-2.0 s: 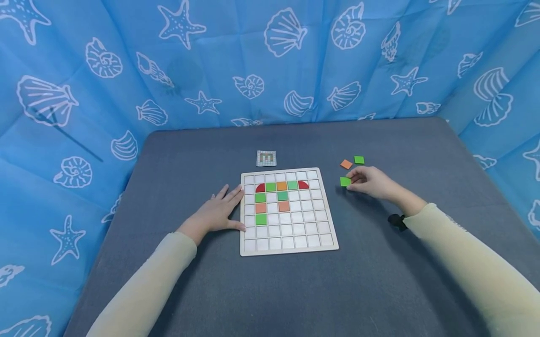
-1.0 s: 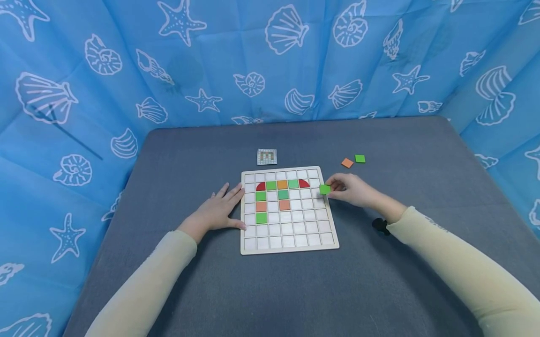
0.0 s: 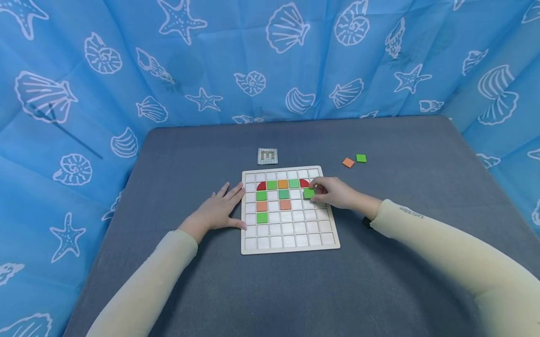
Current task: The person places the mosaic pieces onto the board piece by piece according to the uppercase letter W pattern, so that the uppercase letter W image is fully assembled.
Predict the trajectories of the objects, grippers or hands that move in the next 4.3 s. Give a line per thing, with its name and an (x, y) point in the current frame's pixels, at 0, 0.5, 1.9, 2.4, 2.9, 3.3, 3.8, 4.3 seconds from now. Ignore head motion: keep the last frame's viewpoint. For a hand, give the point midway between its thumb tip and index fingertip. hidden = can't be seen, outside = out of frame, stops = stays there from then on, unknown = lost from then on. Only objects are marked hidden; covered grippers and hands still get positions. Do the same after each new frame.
right hand: (315, 195) (313, 194) (354, 162) (351, 162) (352, 165) (356, 166) (359, 165) (351, 171)

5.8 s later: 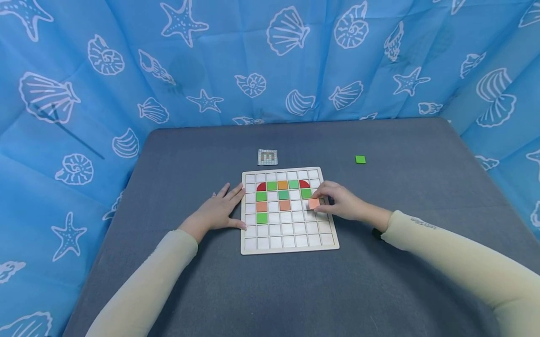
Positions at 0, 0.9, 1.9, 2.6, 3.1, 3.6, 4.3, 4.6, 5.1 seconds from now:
green square tile: (360, 159) (360, 159) (360, 159) (360, 159) (359, 163) (353, 172) (343, 187) (337, 194) (326, 208)
right hand: (318, 206) (320, 197) (365, 159) (367, 160) (365, 164) (359, 174) (348, 189) (343, 197) (332, 210)

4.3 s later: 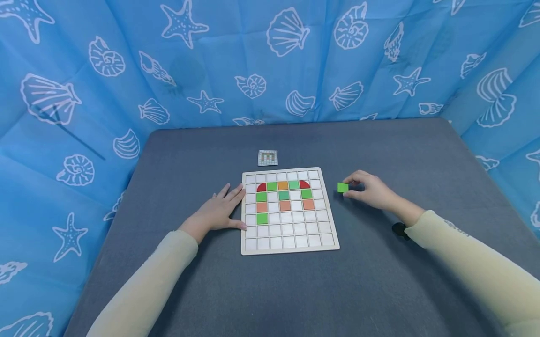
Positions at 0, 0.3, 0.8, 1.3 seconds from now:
green square tile: (343, 187) (337, 195) (326, 208) (315, 216)
right hand: (348, 189) (343, 198) (332, 211) (321, 219)

